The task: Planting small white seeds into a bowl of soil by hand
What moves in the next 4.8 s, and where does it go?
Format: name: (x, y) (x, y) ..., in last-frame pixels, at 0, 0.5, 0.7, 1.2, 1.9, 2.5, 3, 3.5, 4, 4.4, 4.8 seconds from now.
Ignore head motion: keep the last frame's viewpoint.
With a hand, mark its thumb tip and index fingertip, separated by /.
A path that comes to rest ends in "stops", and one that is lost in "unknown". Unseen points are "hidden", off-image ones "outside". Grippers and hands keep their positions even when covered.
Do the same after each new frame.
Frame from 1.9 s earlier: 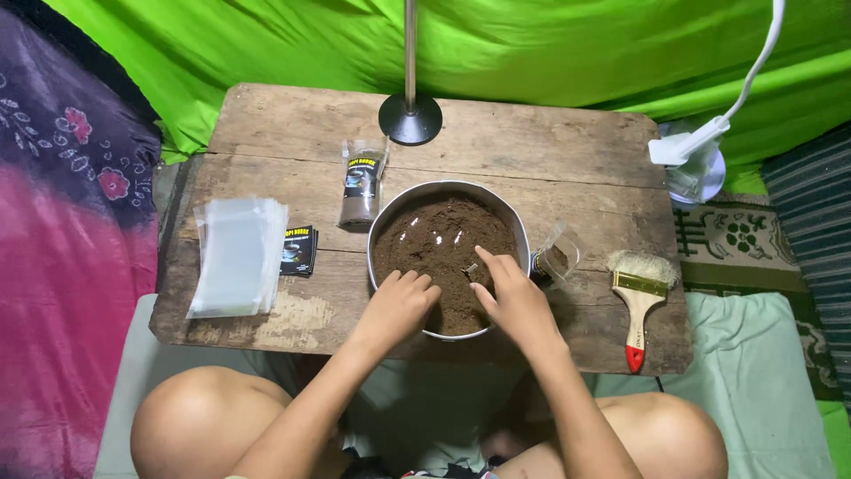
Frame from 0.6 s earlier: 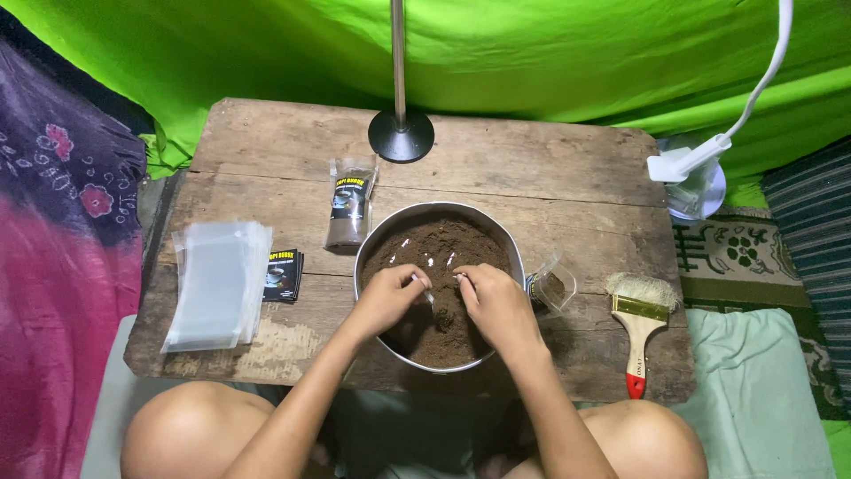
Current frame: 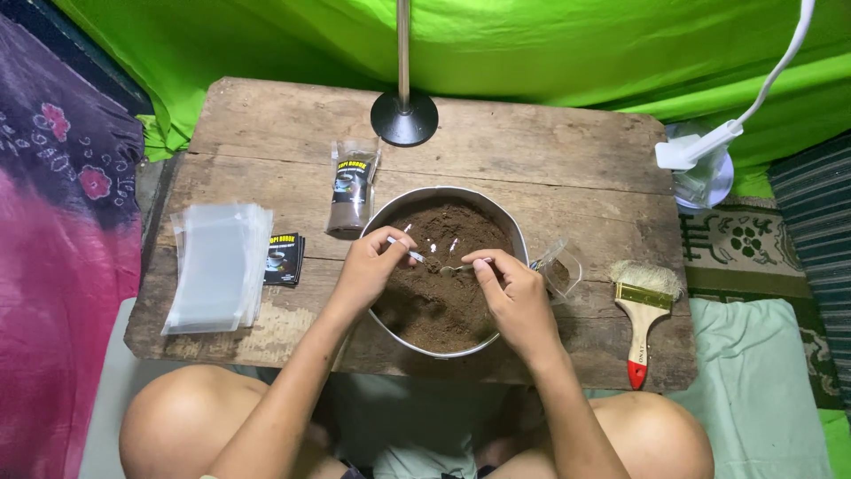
small white plastic spoon: (415, 255) (418, 261) (416, 260) (400, 258) (412, 235) (515, 259) (430, 231) (397, 256) hidden hidden hidden
open clear pouch partly filled with brown powder: (556, 271) (556, 271) (556, 271) (556, 271) (556, 271) (527, 271) (564, 263) (561, 260) (556, 254) (562, 256) (553, 257)
left hand: (406, 241)/(415, 242) (410, 246)/(419, 247) (408, 247)/(418, 246) (391, 246)/(399, 244) (403, 223)/(414, 222) (504, 253)/(512, 250) (407, 223)/(420, 222) (385, 251)/(394, 252) (412, 286)/(416, 279) (417, 266)/(419, 259) (433, 260)/(430, 259)
right hand: (480, 261)/(464, 261) (480, 263)/(462, 262) (473, 264)/(455, 266) (466, 260)/(450, 260) (501, 307)/(513, 288) (505, 279)/(528, 240) (535, 275)/(594, 229) (535, 273)/(580, 236) (532, 264)/(567, 227) (541, 267)/(599, 220) (503, 291)/(498, 272)

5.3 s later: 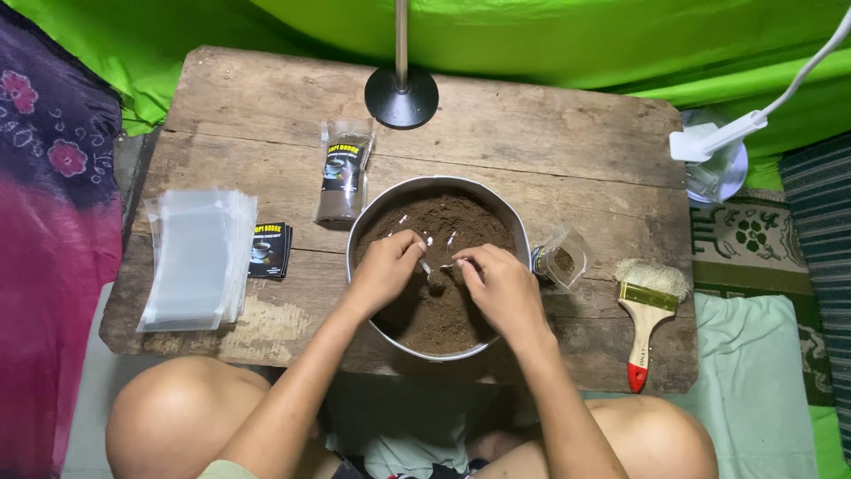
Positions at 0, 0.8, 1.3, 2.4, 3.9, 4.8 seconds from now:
small white plastic spoon: (425, 267) (395, 263) (391, 256) (469, 236) (430, 255) hidden
small white plastic spoon: (449, 265) (419, 267) (449, 262) stops
open clear pouch partly filled with brown powder: (560, 259) (560, 259) (560, 259) (537, 256) (567, 263) (563, 261)
left hand: (420, 245)/(424, 255) (383, 242)/(395, 249) (379, 236)/(390, 242) (450, 214)/(462, 222) (414, 251)/(426, 249) (420, 270)/(420, 269)
right hand: (462, 264)/(456, 259) (441, 262)/(430, 259) (457, 255)/(454, 253) (511, 263)/(537, 222) (529, 273)/(588, 224) (528, 270)/(573, 230)

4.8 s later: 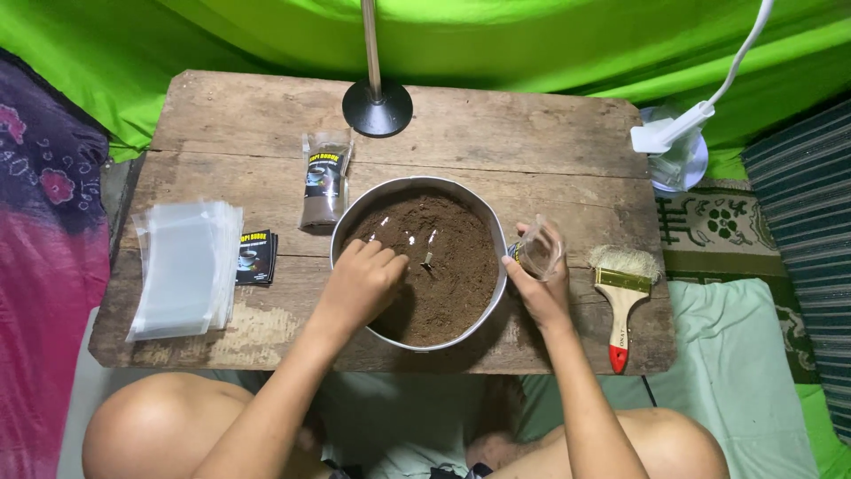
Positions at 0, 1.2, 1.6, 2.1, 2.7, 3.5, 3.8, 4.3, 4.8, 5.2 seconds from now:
small white plastic spoon: (427, 259) (427, 259) (425, 234) (433, 234) (433, 246) (433, 262) (431, 246) (434, 235) (435, 242) (438, 260)
left hand: (401, 266)/(400, 265) (414, 280)/(407, 285) (386, 236)/(390, 230) (402, 237)/(404, 233) (395, 317)/(400, 311) (399, 261)/(401, 260) (403, 242)/(403, 244) (404, 236)/(403, 234) (403, 246)/(402, 243) (398, 252)/(393, 261)
right hand: (504, 260)/(543, 219) (449, 279)/(439, 260) (427, 234)/(422, 230) (432, 236)/(431, 233) (445, 301)/(442, 298) (439, 262)/(433, 260) (434, 247)/(430, 245) (438, 235)/(433, 235) (438, 243)/(437, 244) (443, 259)/(444, 261)

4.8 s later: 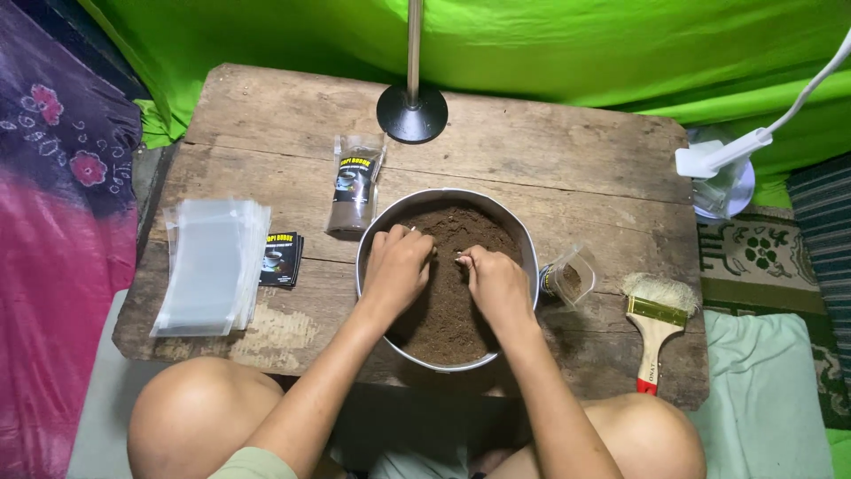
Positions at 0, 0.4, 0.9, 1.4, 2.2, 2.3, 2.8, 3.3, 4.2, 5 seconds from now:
small white plastic spoon: hidden hidden hidden (437, 278) (427, 273) (427, 272) (414, 246) (464, 229) (469, 251) hidden
small white plastic spoon: (463, 258) (466, 279) (461, 301) (457, 289) (446, 276) (451, 278) (466, 265) stops
left hand: (429, 259)/(428, 256) (425, 266)/(418, 274) (433, 273)/(435, 278) (432, 257)/(439, 266) (419, 256)/(430, 263) (418, 255)/(429, 260) (405, 234)/(416, 236) (452, 216)/(463, 216) (454, 249)/(470, 243) (407, 277)/(412, 269)
right hand: (466, 260)/(465, 260) (472, 278)/(472, 279) (471, 300)/(464, 298) (469, 291)/(462, 288) (455, 277)/(453, 275) (460, 277)/(458, 275) (467, 300)/(491, 251) (532, 286)/(594, 233) (541, 289)/(591, 247) (462, 269)/(460, 261)

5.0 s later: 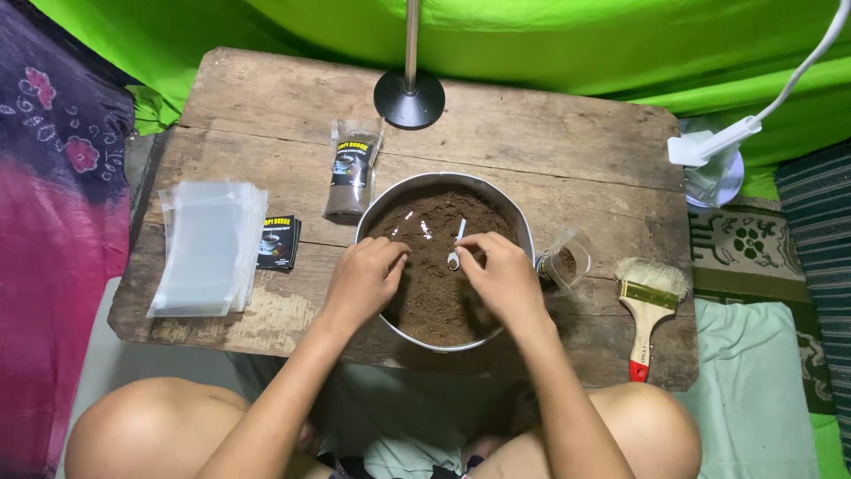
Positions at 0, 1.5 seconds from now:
right hand: (459, 251)/(457, 244) (467, 246)/(467, 208)

